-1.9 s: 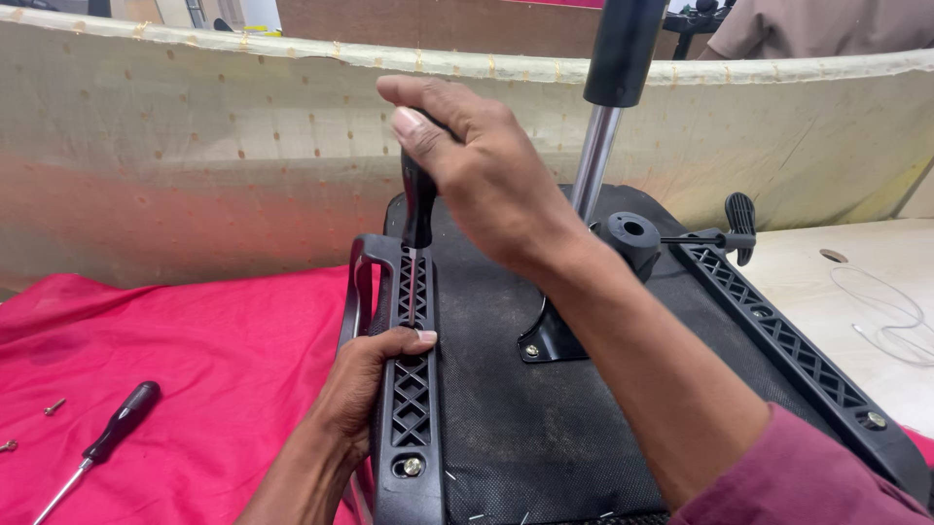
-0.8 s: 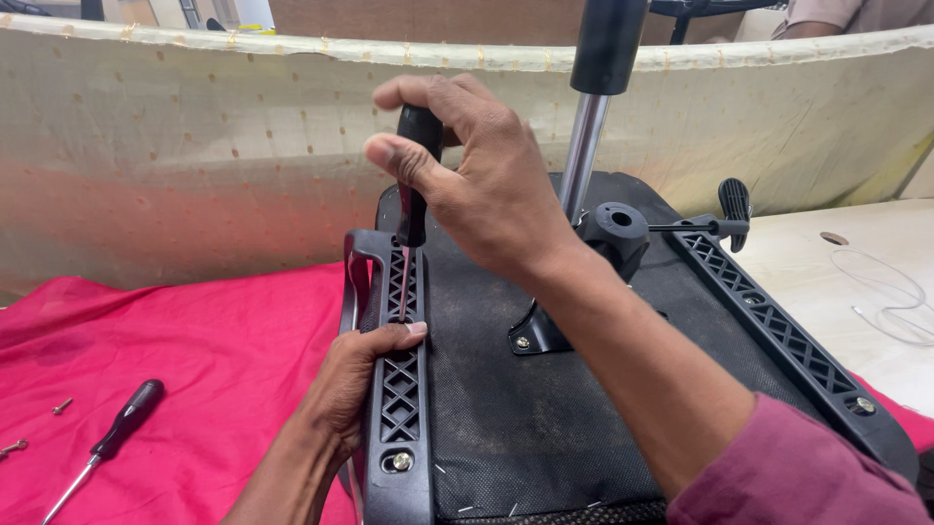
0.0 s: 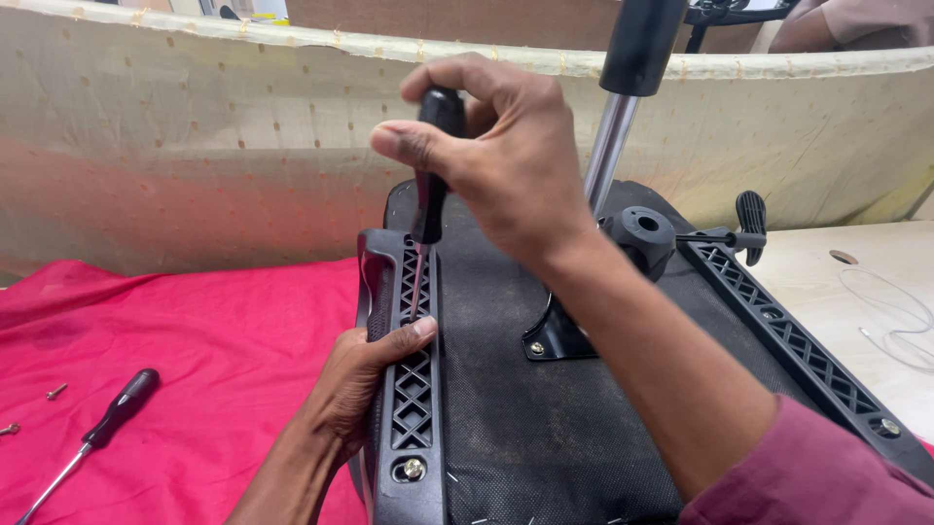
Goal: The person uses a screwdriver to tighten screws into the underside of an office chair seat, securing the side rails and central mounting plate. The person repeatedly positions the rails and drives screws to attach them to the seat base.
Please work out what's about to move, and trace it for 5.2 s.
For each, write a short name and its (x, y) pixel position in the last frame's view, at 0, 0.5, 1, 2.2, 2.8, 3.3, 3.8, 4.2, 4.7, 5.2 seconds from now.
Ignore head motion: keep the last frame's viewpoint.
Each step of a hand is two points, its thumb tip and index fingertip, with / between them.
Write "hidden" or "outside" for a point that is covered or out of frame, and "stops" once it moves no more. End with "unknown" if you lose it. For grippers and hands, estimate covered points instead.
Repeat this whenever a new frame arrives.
large black-handled screwdriver: (430, 201) (424, 197) (422, 197) (398, 210) (454, 235) (473, 205) (503, 287) (497, 288) (483, 281) (481, 278)
left hand: (427, 328)/(425, 352) (398, 294)/(424, 341) (399, 297)/(424, 345) (429, 346)/(418, 359) (427, 342)/(420, 355) (417, 335)/(424, 355) (411, 326)/(426, 342) (404, 315)/(412, 353) (523, 513)/(375, 427) (466, 459)/(392, 481)
right hand: (393, 142)/(408, 104) (378, 148)/(397, 102) (386, 132)/(393, 86) (347, 163)/(358, 105) (410, 151)/(438, 145) (453, 164)/(475, 93) (501, 334)/(514, 297) (495, 321)/(494, 286) (477, 313)/(475, 281) (471, 307)/(471, 279)

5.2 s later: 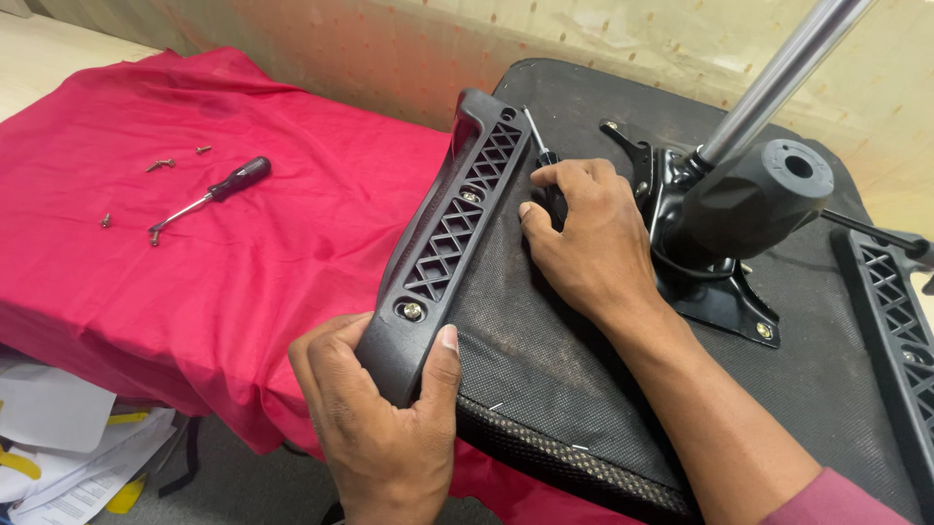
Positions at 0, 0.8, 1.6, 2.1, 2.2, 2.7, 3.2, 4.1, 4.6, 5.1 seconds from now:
large black-handled screwdriver: (552, 182) (586, 179) (703, 188) (560, 198) (544, 187) (481, 158) (474, 160) (477, 252) (432, 266) (366, 237)
black lattice armrest rail: (451, 233) (444, 234) (468, 252) (449, 281) (446, 282) (437, 278) (438, 278) (471, 302) (453, 299) (447, 273)
left hand: (452, 339)/(376, 324) (453, 340)/(379, 280) (459, 376)/(383, 308) (459, 385)/(414, 313) (455, 386)/(413, 313) (452, 387)/(405, 312) (454, 390)/(402, 311) (479, 413)/(417, 336) (478, 422)/(390, 323) (451, 430)/(373, 322)
right hand: (528, 209)/(542, 181) (564, 190)/(606, 160) (734, 155)/outside (498, 208)/outside (482, 197)/outside (402, 163)/outside (419, 174)/outside (380, 204)/outside unknown

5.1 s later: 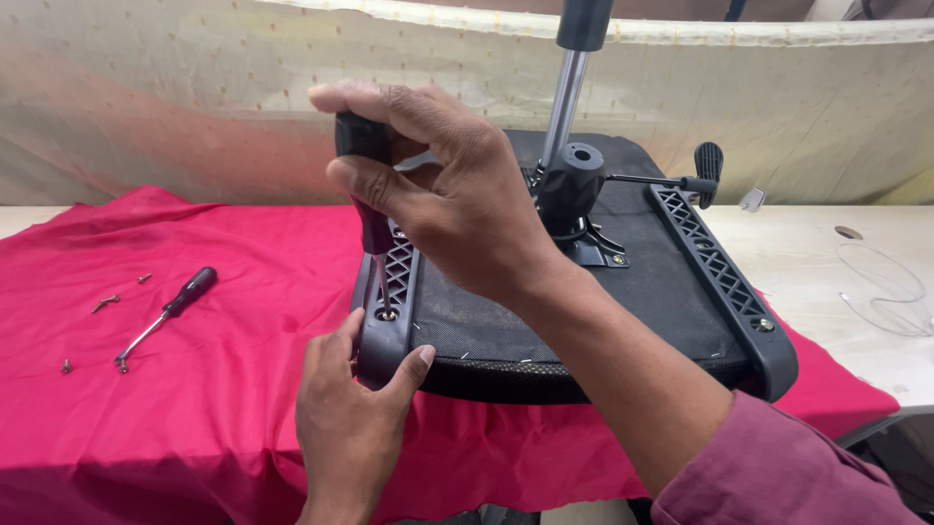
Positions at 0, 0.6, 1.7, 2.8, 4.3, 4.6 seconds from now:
large black-handled screwdriver: (371, 197) (392, 195) (382, 194) (385, 199) (387, 189) (371, 198)
left hand: (428, 355)/(357, 313) (426, 354)/(366, 332) (428, 356)/(359, 329) (430, 361)/(361, 325) (416, 367)/(372, 342) (419, 361)/(373, 343)
right hand: (332, 180)/(318, 100) (349, 174)/(355, 104) (358, 128)/(338, 83) (346, 171)/(348, 112) (355, 152)/(380, 115) (343, 155)/(324, 108)

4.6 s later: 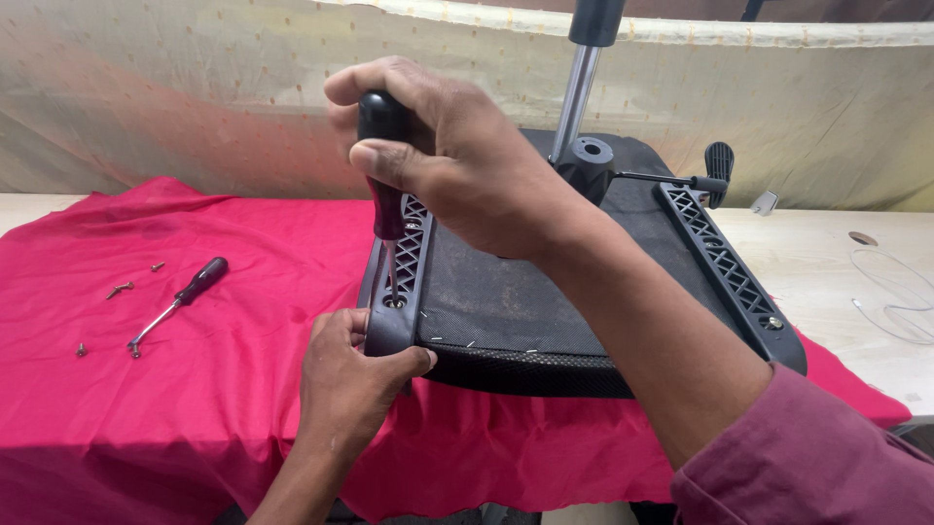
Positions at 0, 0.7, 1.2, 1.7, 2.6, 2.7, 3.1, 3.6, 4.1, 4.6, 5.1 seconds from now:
large black-handled screwdriver: (387, 187) (397, 180) (392, 179) (384, 179) (405, 176) (402, 178) (416, 183) (376, 179) (425, 201) (393, 175) (383, 188)
left hand: (428, 352)/(384, 333) (423, 356)/(385, 333) (430, 355)/(381, 330) (429, 354)/(381, 331) (424, 353)/(376, 330) (425, 350)/(381, 330) (409, 291)/(372, 257) (404, 288)/(400, 272) (435, 311)/(361, 290) (436, 317)/(371, 315) (428, 315)/(368, 299)
right hand: (361, 142)/(344, 96) (371, 143)/(358, 87) (378, 144)/(365, 87) (326, 154)/(356, 83) (366, 91)/(379, 101) (362, 91)/(390, 122) (378, 77)/(386, 122) (357, 142)/(319, 96) (389, 157)/(413, 104) (374, 168)/(346, 60) (334, 180)/(350, 87)

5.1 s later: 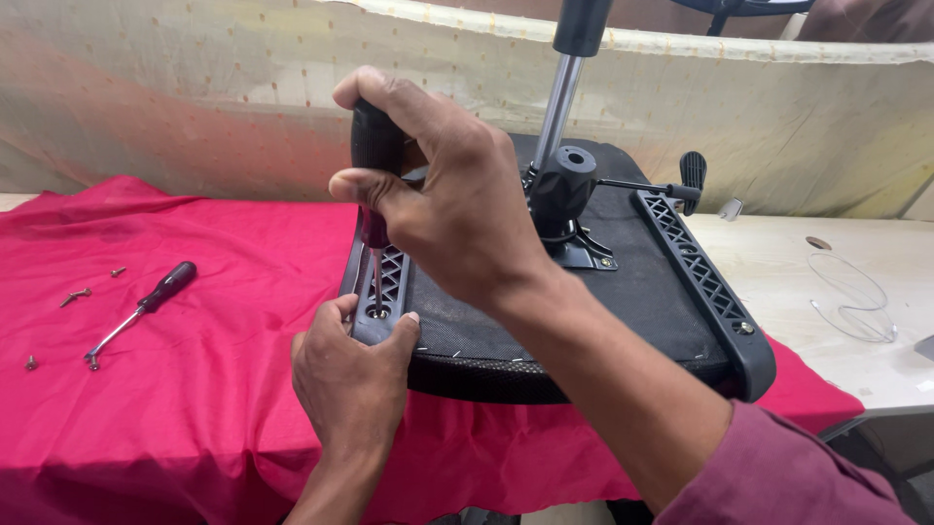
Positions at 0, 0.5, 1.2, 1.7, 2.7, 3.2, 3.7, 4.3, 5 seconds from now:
large black-handled screwdriver: (376, 193) (364, 196) (347, 193) (368, 187) (381, 185) (381, 192) (388, 205) (379, 186) (378, 190)
left hand: (414, 322)/(352, 305) (412, 319)/(355, 305) (396, 290)/(388, 297) (414, 303)/(393, 302) (409, 301)/(396, 307) (412, 301)/(392, 306) (408, 311)/(391, 315) (410, 306)/(390, 307) (406, 305)/(389, 304)
right hand: (326, 184)/(345, 91) (335, 140)/(329, 114) (288, 153)/(318, 140) (309, 79)/(373, 157) (307, 96)/(370, 145) (328, 79)/(351, 135) (320, 75)/(394, 143) (298, 72)/(391, 151) (311, 66)/(349, 136)

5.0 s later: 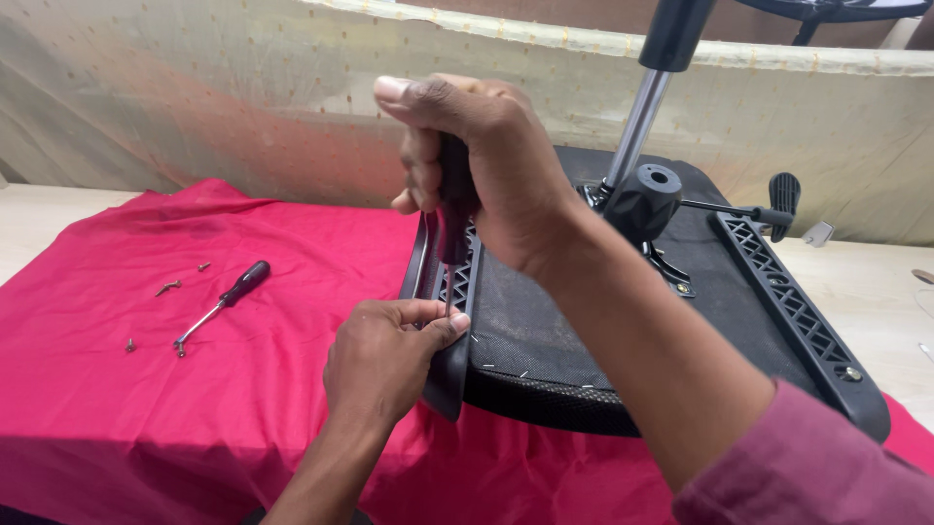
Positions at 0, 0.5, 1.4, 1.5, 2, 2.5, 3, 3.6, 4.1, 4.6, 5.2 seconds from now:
large black-handled screwdriver: (454, 204) (441, 219) (461, 248) (462, 278) (426, 209) (643, 224) (902, 270) outside outside outside outside
black lattice armrest rail: (458, 270) (458, 270) (454, 277) (450, 273) (436, 298) (445, 268) stops
left hand: (466, 319)/(447, 317) (464, 318)/(449, 319) (463, 323)/(448, 327) (464, 322)/(442, 322) (454, 318)/(439, 319) (494, 350)/(434, 303) (767, 469)/(711, 363) outside/(828, 333) (902, 444)/(823, 332) (899, 447)/(855, 348) (893, 456)/(852, 351)
right hand: (396, 78)/(428, 149) (349, 82)/(420, 155) (455, 61)/(471, 153) (490, 57)/(483, 156) (371, 218)/(410, 205) (605, 225)/(643, 191) (853, 280)/outside outside outside outside outside

